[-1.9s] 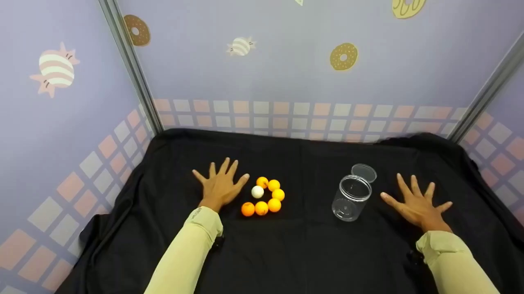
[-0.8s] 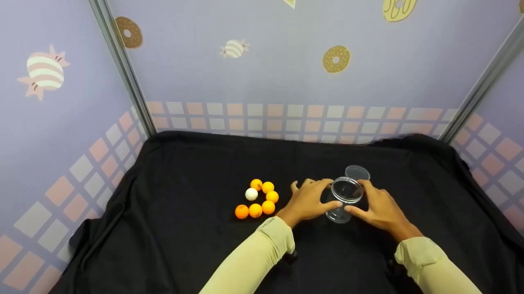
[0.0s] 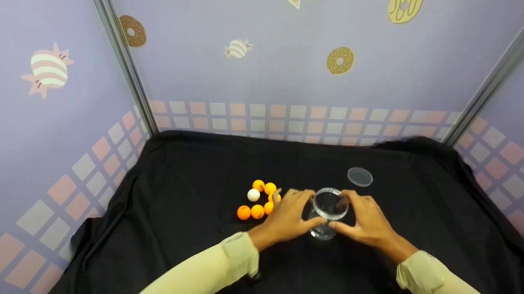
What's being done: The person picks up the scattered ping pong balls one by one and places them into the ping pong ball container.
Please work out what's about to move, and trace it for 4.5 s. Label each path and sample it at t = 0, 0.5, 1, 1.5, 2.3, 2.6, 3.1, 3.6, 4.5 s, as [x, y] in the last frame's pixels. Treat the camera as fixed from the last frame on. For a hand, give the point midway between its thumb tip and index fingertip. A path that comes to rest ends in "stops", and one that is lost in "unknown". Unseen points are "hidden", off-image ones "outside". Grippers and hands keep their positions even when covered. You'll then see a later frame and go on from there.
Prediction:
clear plastic jar: [327, 213] [311, 249] [310, 257] stops
left hand: [318, 204] [300, 243] [299, 252] [297, 252] [263, 216] [247, 202] [243, 205] [244, 211] [249, 208]
right hand: [332, 205] [316, 241] [314, 250] stops

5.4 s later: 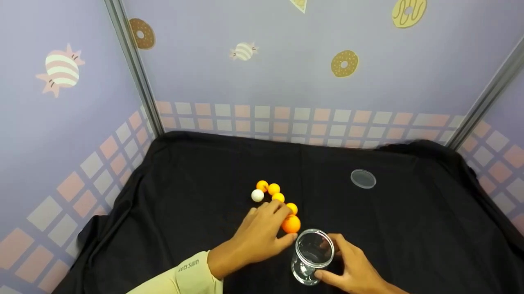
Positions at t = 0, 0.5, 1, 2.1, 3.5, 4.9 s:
dark orange ping pong ball: [292, 224] [317, 241] [325, 245] [317, 261] stops
left hand: [291, 221] [317, 238] [325, 241] [306, 216] [265, 203] [274, 206]

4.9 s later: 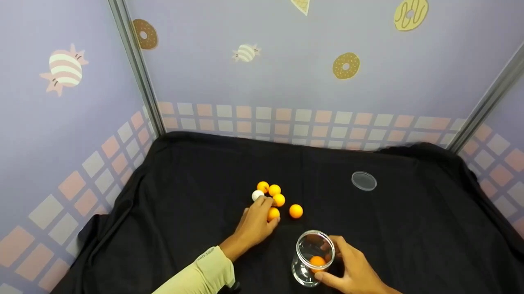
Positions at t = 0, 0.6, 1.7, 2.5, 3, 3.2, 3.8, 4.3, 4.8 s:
orange ping pong ball: [273, 214] [290, 212] [319, 239] [301, 263] [301, 263] [301, 263] [301, 263] [300, 258] [301, 253]
left hand: [274, 207] [293, 207] [322, 237] [319, 231] [302, 208] [290, 198] [268, 186] [260, 190] [257, 191]

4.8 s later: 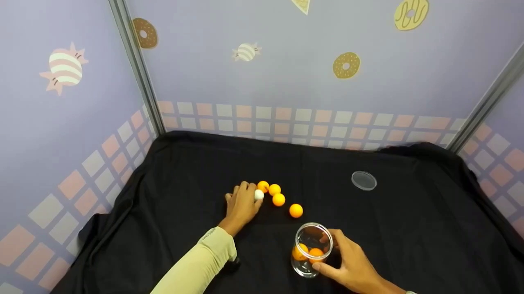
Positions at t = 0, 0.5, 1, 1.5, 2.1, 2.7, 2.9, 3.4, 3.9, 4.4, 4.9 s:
white ping pong ball: [258, 194] [257, 194] [261, 194] [276, 195] [302, 202] [322, 226] [322, 231] [319, 230] [311, 244] stops
left hand: [257, 191] [256, 191] [260, 190] [275, 191] [300, 200] [319, 225] [320, 229] [317, 228] [317, 228] [313, 214] [306, 194]

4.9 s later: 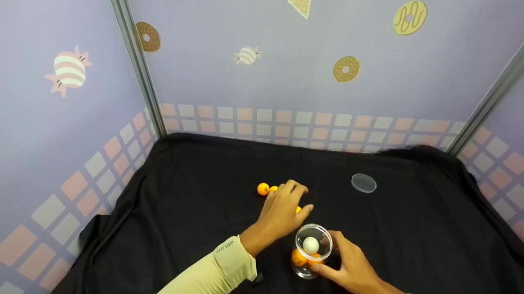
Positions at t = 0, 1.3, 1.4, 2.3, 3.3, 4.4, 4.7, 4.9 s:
orange ping pong ball: [298, 211] [297, 212] [297, 212] [296, 211] [298, 206] [318, 227] stops
left hand: [306, 196] [294, 206] [293, 206] [292, 206] [294, 202] [315, 225] stops

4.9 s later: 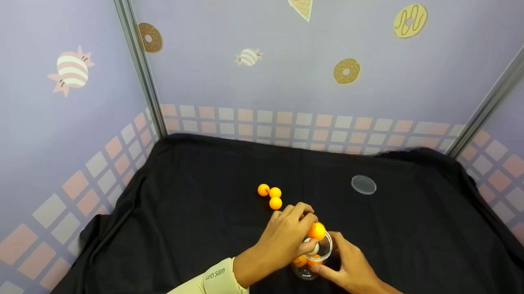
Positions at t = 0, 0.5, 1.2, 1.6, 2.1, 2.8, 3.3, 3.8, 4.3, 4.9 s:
orange ping pong ball: [316, 231] [308, 260] stops
orange ping pong ball: [276, 203] [276, 203] [276, 203] [276, 203] [276, 203] [277, 202] [277, 203] [277, 203] [279, 203] [292, 203]
left hand: [313, 228] [313, 226] [305, 207] [289, 194] [278, 193] [275, 196] [274, 197] [274, 197] [276, 198] [289, 200]

